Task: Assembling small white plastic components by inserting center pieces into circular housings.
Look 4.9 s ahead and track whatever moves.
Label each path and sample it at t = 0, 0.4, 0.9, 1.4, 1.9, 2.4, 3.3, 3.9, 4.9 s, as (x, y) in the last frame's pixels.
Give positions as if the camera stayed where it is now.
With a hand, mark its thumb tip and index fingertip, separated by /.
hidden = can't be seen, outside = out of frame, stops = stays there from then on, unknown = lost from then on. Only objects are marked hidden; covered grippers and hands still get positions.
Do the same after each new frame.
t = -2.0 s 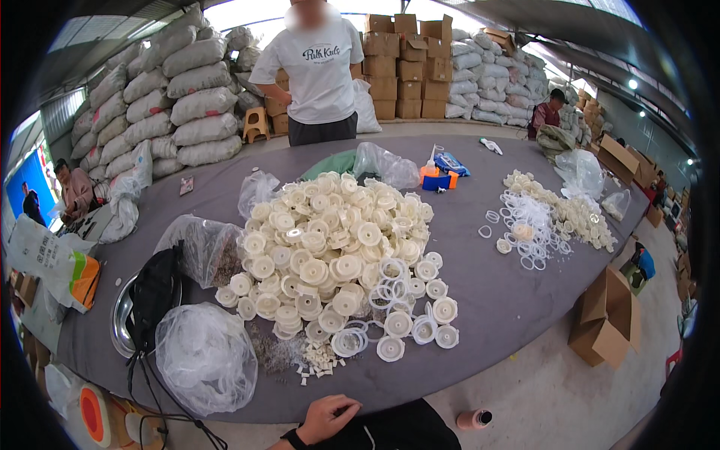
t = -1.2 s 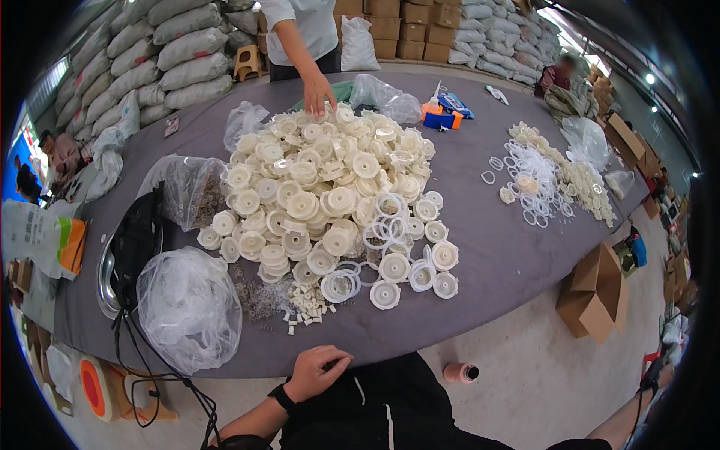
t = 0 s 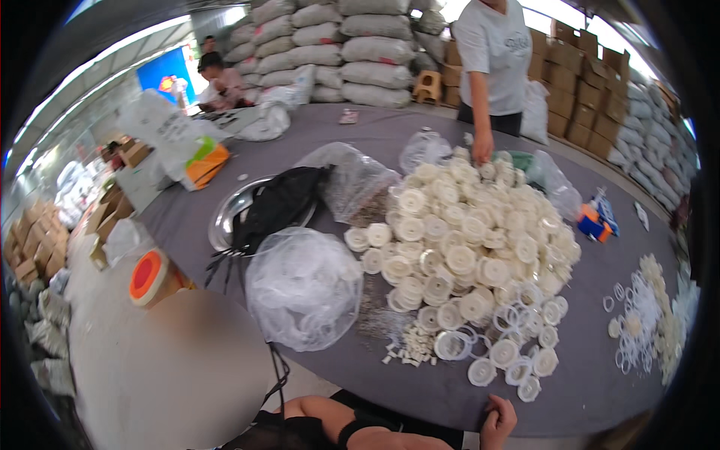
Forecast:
white round plastic housing: (504, 353) (504, 353) (497, 337) (476, 349) (480, 339) (475, 337) (470, 326) (472, 329) (475, 323)
black pouch with cables: (279, 202) (279, 202) (279, 202) (279, 202) (279, 202) (279, 202) (271, 192) (262, 189) (268, 204)
left hand: outside outside (469, 392)/(478, 382) (463, 364)/(482, 328) (477, 355)/(482, 328) (469, 343)/(471, 329) (259, 231)/(235, 195) (239, 199)/(224, 176) (404, 213)/(406, 191)
right hand: (495, 407)/(491, 396) (490, 400)/(488, 386) (479, 355)/(490, 339) (454, 364)/(472, 344) (493, 351)/(505, 329) (484, 347)/(488, 333) (474, 342)/(481, 320) (474, 346)/(479, 325) (462, 352)/(470, 331)

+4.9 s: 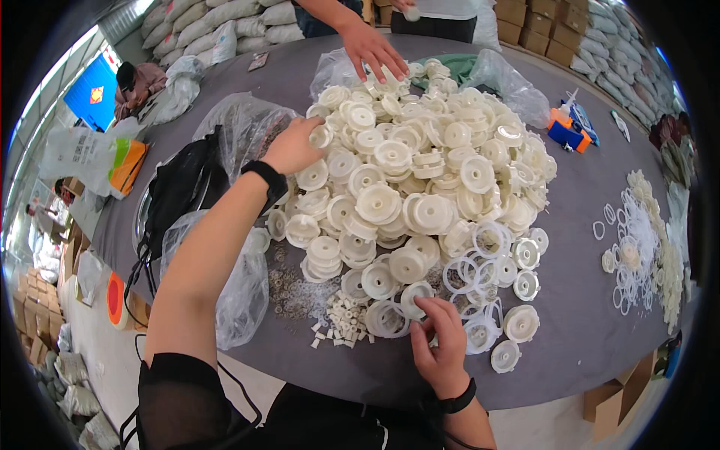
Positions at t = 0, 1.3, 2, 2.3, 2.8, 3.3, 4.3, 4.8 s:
white round plastic housing: (417, 299) (421, 292) (421, 295) (394, 310) (391, 297) (388, 296) (386, 311) (384, 307)
left hand: (324, 151)/(323, 123) (373, 286)/(383, 263) (387, 323)/(392, 311) (390, 303)/(390, 294) (398, 310)/(405, 276) (386, 305)/(382, 282) (371, 320)/(379, 290) (360, 304)/(372, 278)
right hand: (414, 325)/(419, 300) (420, 310)/(421, 289) (414, 320)/(412, 296) (403, 327)/(409, 296) (406, 313)/(417, 296) (425, 305)/(438, 280) (397, 315)/(402, 292) (397, 308)/(400, 288)

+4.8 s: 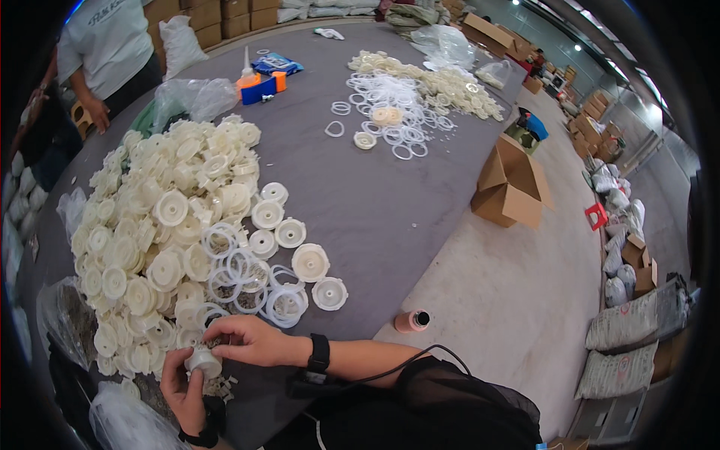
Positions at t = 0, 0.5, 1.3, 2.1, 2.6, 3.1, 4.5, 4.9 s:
white round plastic housing: (202, 362) (200, 368) (202, 361) (186, 335) stops
white round plastic housing: hidden hidden hidden hidden (265, 345) (265, 345) (236, 358) (206, 349)
white round plastic housing: (328, 294) (328, 294) (328, 294) (328, 294) (328, 294) (328, 294) (301, 312) (254, 312)
left hand: (199, 373)/(186, 350) (180, 366)/(172, 342) (208, 363)/(189, 338) (204, 358)/(193, 345) (190, 359)/(187, 350) (257, 406)/(234, 383) (201, 354)/(218, 352) (176, 348)/(188, 335)
right hand: (216, 352)/(205, 338) (216, 356)/(195, 340) (226, 331)/(209, 320) (234, 338)/(216, 321) (238, 313)/(224, 306) (338, 324)/(343, 290) (318, 290)/(292, 300) (258, 278)/(238, 302)

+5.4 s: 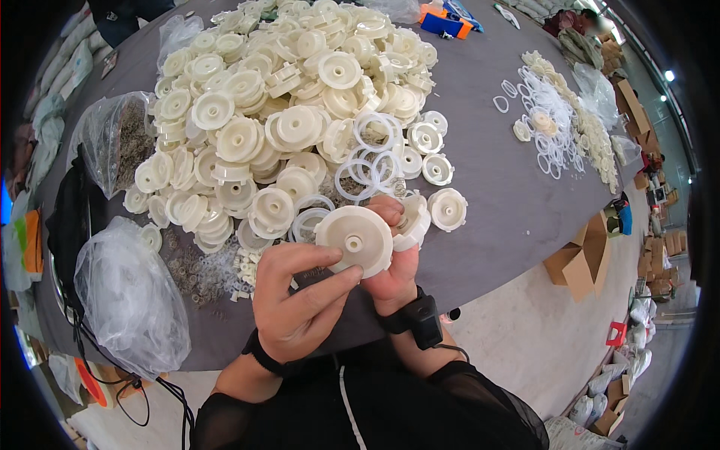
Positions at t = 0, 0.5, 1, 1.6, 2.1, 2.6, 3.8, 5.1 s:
white round plastic housing: (353, 242) (358, 248) (436, 219) (487, 197) stops
white round plastic housing: (411, 222) (410, 236) (457, 220) (479, 204) (486, 204) stops
cream round plastic housing: (447, 208) (447, 208) (447, 208) (447, 208) (454, 209) (484, 206) (395, 245) (412, 244)
cream round plastic disc: hidden hidden hidden hidden hidden (476, 213) (362, 281) (384, 280)
left hand: (339, 289)/(358, 270) (336, 283)/(344, 267) (315, 258)/(301, 225) (343, 272)/(342, 248) (346, 268)/(351, 247) (345, 268)/(351, 250) (378, 293)/(361, 262) (378, 291)/(369, 283)
right hand: (406, 206)/(398, 207) (407, 211)/(399, 227) (466, 220)/(451, 206) (470, 209)/(478, 188) (452, 215)/(466, 195) (478, 212)/(493, 194) (403, 251)/(404, 207) (420, 240)/(417, 203)

